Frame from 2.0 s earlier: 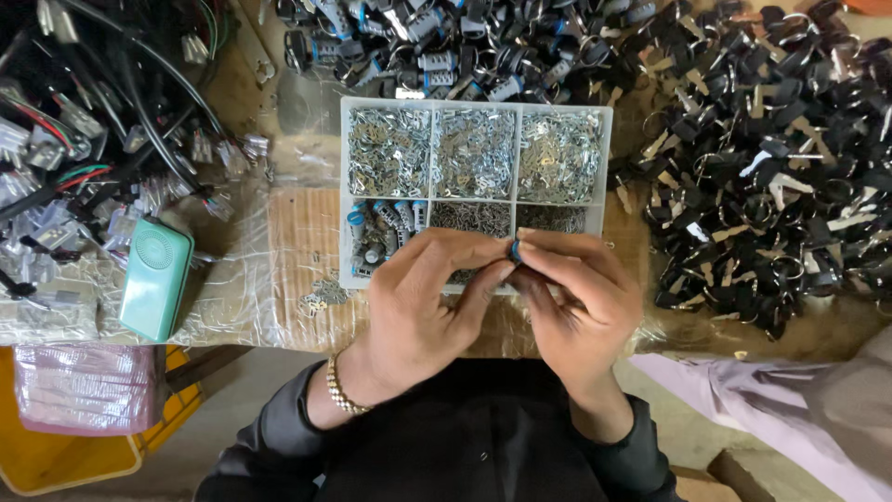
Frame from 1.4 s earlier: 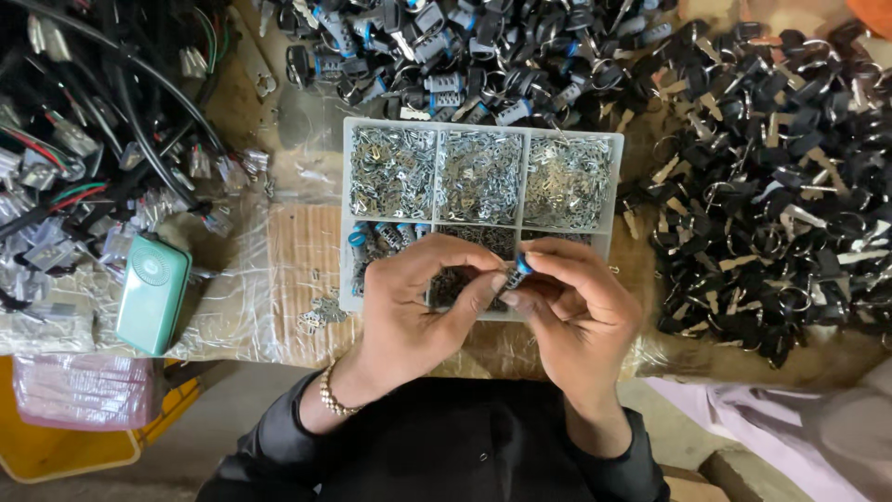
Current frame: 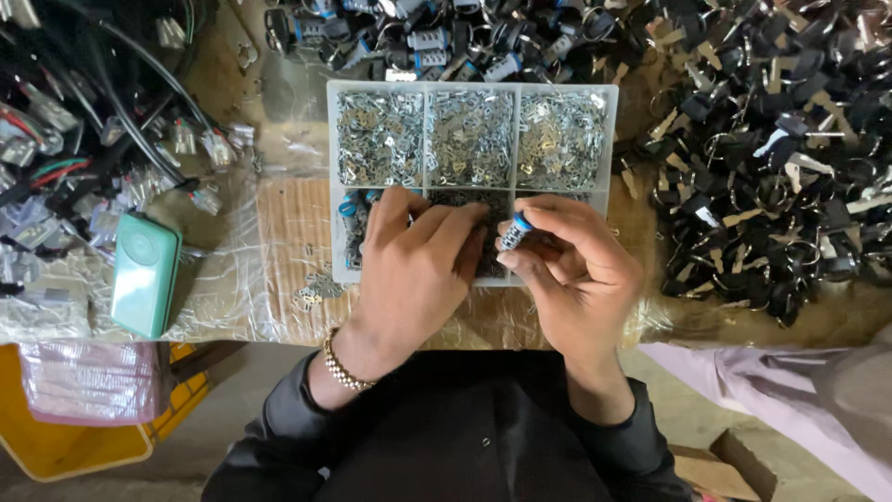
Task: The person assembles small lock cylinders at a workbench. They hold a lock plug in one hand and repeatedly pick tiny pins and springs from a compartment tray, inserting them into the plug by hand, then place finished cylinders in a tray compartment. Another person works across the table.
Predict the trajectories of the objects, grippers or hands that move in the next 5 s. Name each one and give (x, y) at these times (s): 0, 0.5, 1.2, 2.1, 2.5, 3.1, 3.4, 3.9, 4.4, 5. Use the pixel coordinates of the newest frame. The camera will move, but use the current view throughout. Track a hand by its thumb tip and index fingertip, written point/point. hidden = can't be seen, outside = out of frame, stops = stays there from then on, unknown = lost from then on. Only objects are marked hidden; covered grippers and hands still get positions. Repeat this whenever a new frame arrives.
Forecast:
grey lock plug with blue cap: (514, 231) (512, 232) (513, 230) (513, 239) (512, 247) (512, 246) (516, 238) (505, 248) (515, 226) (511, 234)
left hand: (469, 231)/(477, 208) (483, 237)/(473, 216) (479, 248)/(477, 227) (467, 249)/(472, 224) (485, 252)/(477, 237) (474, 238)/(460, 218) (479, 247)/(470, 229) (483, 256)/(474, 240) (472, 228)/(469, 212) (470, 246)/(470, 235)
right hand: (509, 255)/(530, 213) (507, 253)/(526, 212) (508, 251)/(529, 208) (511, 260)/(528, 218) (516, 267)/(524, 230) (507, 264)/(528, 225) (514, 258)/(532, 216) (504, 262)/(515, 233) (509, 249)/(530, 207) (513, 251)/(525, 221)

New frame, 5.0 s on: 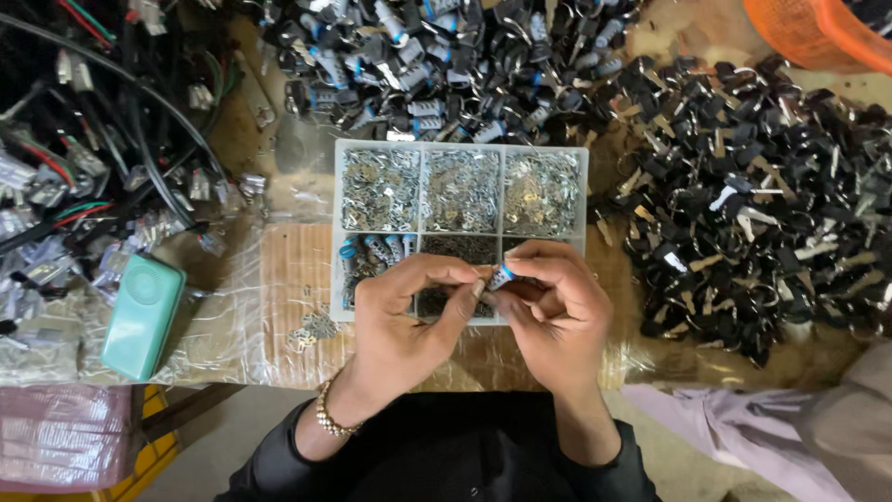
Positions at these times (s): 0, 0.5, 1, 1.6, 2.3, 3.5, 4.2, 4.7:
grey lock plug with blue cap: (499, 278) (465, 309) (572, 350) (564, 396) (661, 424) (466, 419) (469, 422) (481, 405)
pair of black-headed keys on a ring: hidden hidden hidden hidden (560, 451) (602, 362) stops
left hand: (462, 288)/(462, 278) (433, 316)/(430, 299) (469, 309)/(497, 286) (709, 202)/(717, 195) (526, 444)/(529, 438) (363, 386)/(333, 347) (380, 394)/(356, 337) (428, 415)/(426, 405)
right hand: (502, 294)/(512, 265) (459, 315)/(475, 300) (565, 372)/(604, 324) (552, 415)/(574, 383) (642, 441)/(683, 421) (462, 443)/(463, 400) (468, 449)/(471, 407) (480, 429)/(487, 385)

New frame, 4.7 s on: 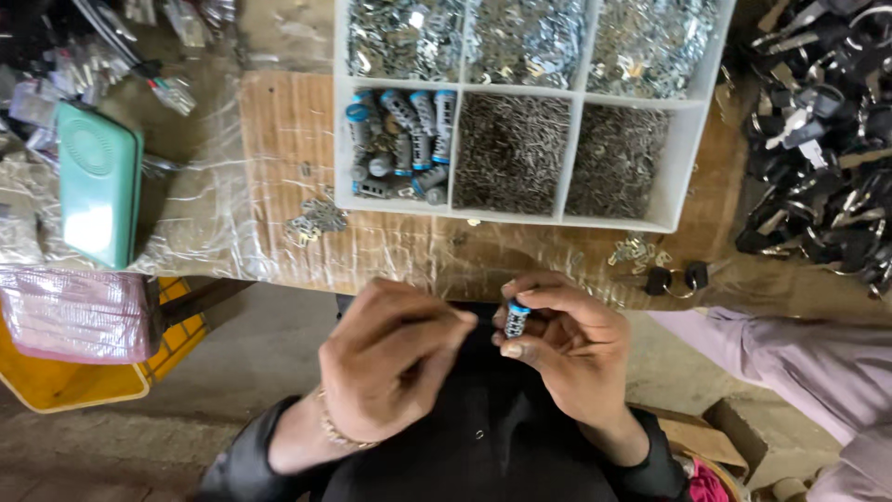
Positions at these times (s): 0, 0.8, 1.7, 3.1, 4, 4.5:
grey lock plug with blue cap: (516, 318) (494, 332) (536, 336) (534, 337) (518, 377) (554, 353)
left hand: (455, 326)/(455, 317) (461, 325)/(453, 297) (525, 342)/(535, 335) (519, 350)/(525, 344) (511, 390)/(530, 374) (540, 346)/(548, 310)
right hand: (512, 343)/(525, 296) (495, 351)/(498, 311) (533, 357)/(543, 319) (530, 357)/(542, 317) (526, 399)/(521, 357) (547, 370)/(562, 329)

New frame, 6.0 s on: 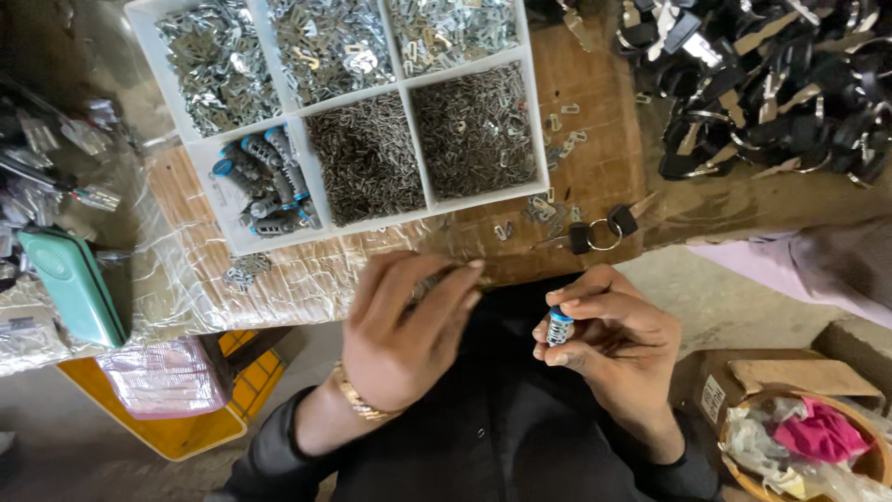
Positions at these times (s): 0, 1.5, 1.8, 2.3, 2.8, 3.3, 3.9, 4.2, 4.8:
grey lock plug with blue cap: (559, 326) (472, 332) (474, 331) (454, 336) (482, 299) (477, 275) (479, 281) (483, 275) (444, 165)
left hand: (490, 292)/(490, 249) (444, 364)/(442, 348) (403, 227)/(398, 205) (370, 181)/(359, 168) (374, 161)/(362, 143) (421, 297)/(413, 276) (440, 297)/(421, 292) (439, 297)/(415, 301) (286, 290)/(259, 281)
right hand: (550, 344)/(567, 309) (487, 350)/(479, 309) (482, 349)/(475, 310) (466, 354)/(456, 316) (483, 323)/(483, 274) (471, 302)/(482, 251) (468, 310)/(488, 271) (473, 299)/(495, 253) (448, 189)/(442, 132)

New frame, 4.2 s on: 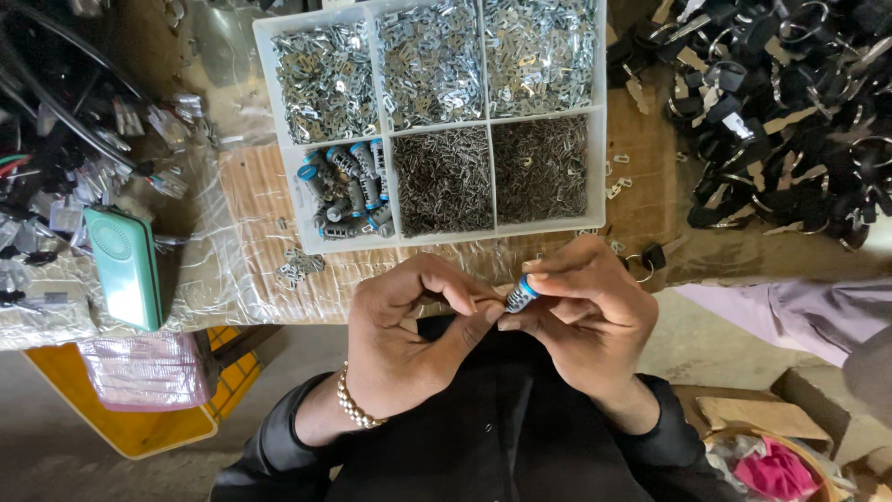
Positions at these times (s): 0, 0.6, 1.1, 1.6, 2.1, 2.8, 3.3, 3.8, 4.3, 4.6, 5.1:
grey lock plug with blue cap: (521, 294) (513, 194) (494, 300) (485, 330) (485, 317) (697, 313) (461, 323) (456, 379) hidden hidden hidden
pair of black-headed keys on a ring: (643, 262) (643, 262) (643, 262) (643, 262) (643, 262) (640, 269) (398, 304) (386, 392) hidden hidden hidden
grey lock plug with blue cap: hidden hidden hidden hidden hidden hidden hidden hidden (400, 223) (545, 168) (515, 190)
left hand: (486, 310)/(465, 312) (343, 291)/(326, 279) (387, 304)/(351, 258) (369, 337)/(371, 319) (465, 336)/(457, 322) (610, 283)/(630, 259) (404, 325)/(382, 319) (375, 399)/(391, 414) (382, 251)/(372, 230) (433, 202)/(435, 193) (452, 200)/(453, 183)
right hand: (508, 315)/(537, 275) (509, 214)/(521, 167) (488, 330)/(497, 286) (485, 353)/(486, 315) (485, 338)/(486, 300) (704, 321)/(711, 305) (470, 318)/(461, 304) (468, 386)/(464, 298) (493, 265)/(486, 200) (546, 170)/(550, 129) (507, 220)/(518, 159)

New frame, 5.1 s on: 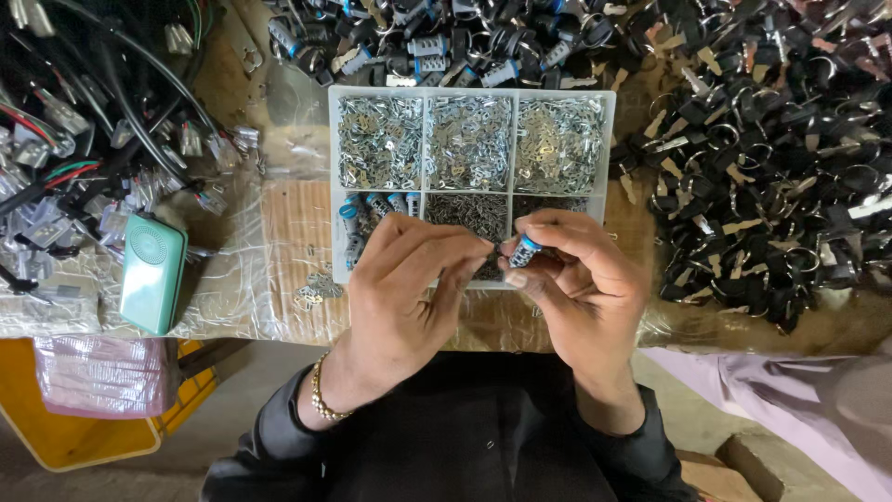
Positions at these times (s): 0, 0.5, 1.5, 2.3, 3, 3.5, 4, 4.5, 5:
grey lock plug with blue cap: (524, 251) (506, 262) (515, 246) (512, 240) (505, 259) (486, 265) (506, 233) (495, 237) (501, 246)
left hand: (472, 253)/(478, 241) (485, 258)/(471, 248) (473, 252)/(476, 238) (464, 238)/(466, 221) (490, 254)/(454, 236) (485, 276)/(450, 255) (462, 240)/(461, 220) (460, 244)/(454, 235) (471, 253)/(463, 239)
right hand: (512, 274)/(531, 227) (502, 277)/(519, 247) (508, 272)/(531, 229) (504, 260)/(525, 219) (494, 280)/(520, 247) (489, 277)/(512, 247) (499, 256)/(518, 208) (492, 262)/(505, 217) (492, 268)/(510, 230)

